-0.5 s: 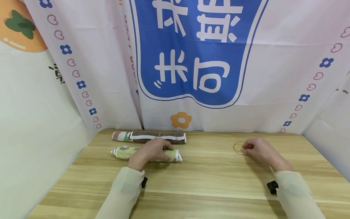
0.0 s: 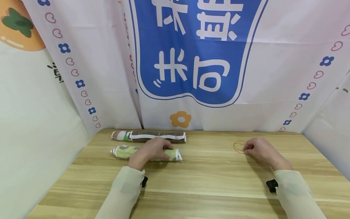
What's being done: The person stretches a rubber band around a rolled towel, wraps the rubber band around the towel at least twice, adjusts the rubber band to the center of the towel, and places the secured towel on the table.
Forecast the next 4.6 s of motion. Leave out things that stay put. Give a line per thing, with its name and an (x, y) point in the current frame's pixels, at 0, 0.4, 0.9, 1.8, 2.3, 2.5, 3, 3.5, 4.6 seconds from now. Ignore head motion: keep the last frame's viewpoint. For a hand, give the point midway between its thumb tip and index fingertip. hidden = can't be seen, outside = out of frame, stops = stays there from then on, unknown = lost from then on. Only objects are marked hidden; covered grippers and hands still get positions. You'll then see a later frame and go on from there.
rolled yellow-green towel: (146, 153) (146, 154) (146, 153) (147, 153) (147, 153) (147, 153) (147, 153) (152, 150) (162, 149)
yellow rubber band: (240, 147) (239, 146) (240, 146) (243, 140) (245, 139) (245, 139) (246, 138) (243, 139) (235, 138)
left hand: (167, 154) (167, 154) (167, 155) (168, 153) (168, 153) (168, 151) (169, 149) (172, 140) (181, 141)
right hand: (239, 152) (239, 152) (239, 148) (240, 136) (240, 132) (240, 133) (242, 132) (238, 131) (227, 130)

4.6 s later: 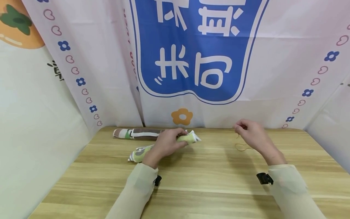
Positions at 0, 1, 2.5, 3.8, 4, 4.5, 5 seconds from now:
rolled yellow-green towel: (164, 147) (168, 148) (179, 150) (177, 148) stops
yellow rubber band: (237, 135) (225, 133) (210, 138) (207, 143) stops
left hand: (183, 139) (187, 141) (199, 146) (197, 142) (197, 140) (197, 138) (195, 137)
right hand: (229, 127) (218, 127) (208, 135) (206, 145) (204, 148) (202, 150) (204, 152)

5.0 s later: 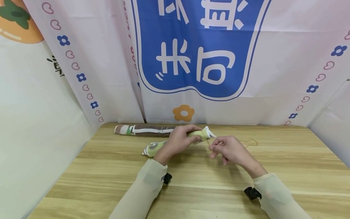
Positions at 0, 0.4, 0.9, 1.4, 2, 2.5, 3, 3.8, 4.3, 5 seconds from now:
yellow rubber band: (208, 142) (209, 142) (203, 143) (201, 143) (203, 139) (207, 135) (209, 140) (209, 143) (204, 138) (210, 140)
right hand: (206, 149) (205, 152) (193, 156) (192, 144) (199, 141) (205, 138) (204, 140) (203, 141) (200, 143) (203, 139)

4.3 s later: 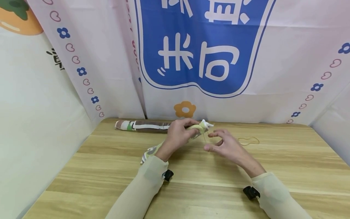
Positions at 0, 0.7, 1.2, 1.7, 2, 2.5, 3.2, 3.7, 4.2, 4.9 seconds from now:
rolled yellow-green towel: (176, 142) (186, 143) (181, 143) (181, 145) (181, 145) (181, 146) (182, 142) stops
yellow rubber band: (206, 136) (212, 138) (212, 142) (212, 144) (212, 144) (211, 146) (213, 140) (208, 133) (204, 132) (206, 135)
left hand: (194, 128) (200, 131) (202, 140) (204, 142) (206, 141) (202, 142) (200, 132) (197, 127) (193, 122) (194, 122)
right hand: (201, 140) (204, 136) (205, 139) (201, 143) (203, 142) (202, 146) (207, 141) (205, 142) (203, 141) (206, 152)

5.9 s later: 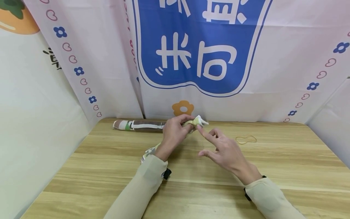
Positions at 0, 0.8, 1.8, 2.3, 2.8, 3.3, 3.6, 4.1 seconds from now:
rolled yellow-green towel: (173, 140) (173, 139) (181, 140) (181, 140) (180, 142) stops
yellow rubber band: (197, 133) (201, 129) (209, 132) (209, 132) (211, 137) (211, 139) (211, 141) (209, 142)
left hand: (189, 121) (188, 120) (198, 128) (199, 129) (202, 136) (204, 137) (204, 139) (200, 139)
right hand: (193, 140) (198, 135) (206, 130) (206, 130) (203, 136) (203, 142) stops

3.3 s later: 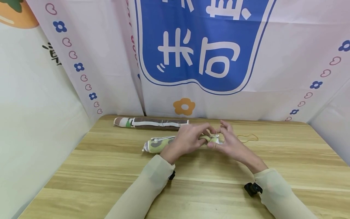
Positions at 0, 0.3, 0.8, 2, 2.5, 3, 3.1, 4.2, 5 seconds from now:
rolled yellow-green towel: (182, 142) (182, 143) (182, 141) (181, 141) (185, 140) (186, 141) (186, 141) (190, 142) (192, 143)
yellow rubber band: (212, 137) (212, 140) (211, 140) (207, 130) (208, 126) (211, 126) stops
left hand: (205, 136) (206, 138) (201, 137) (198, 126) (199, 123) (201, 125) (202, 125) (203, 124) (206, 125)
right hand: (205, 140) (203, 142) (203, 140) (204, 136) (208, 130) (211, 127) (212, 126) (209, 131) (209, 134)

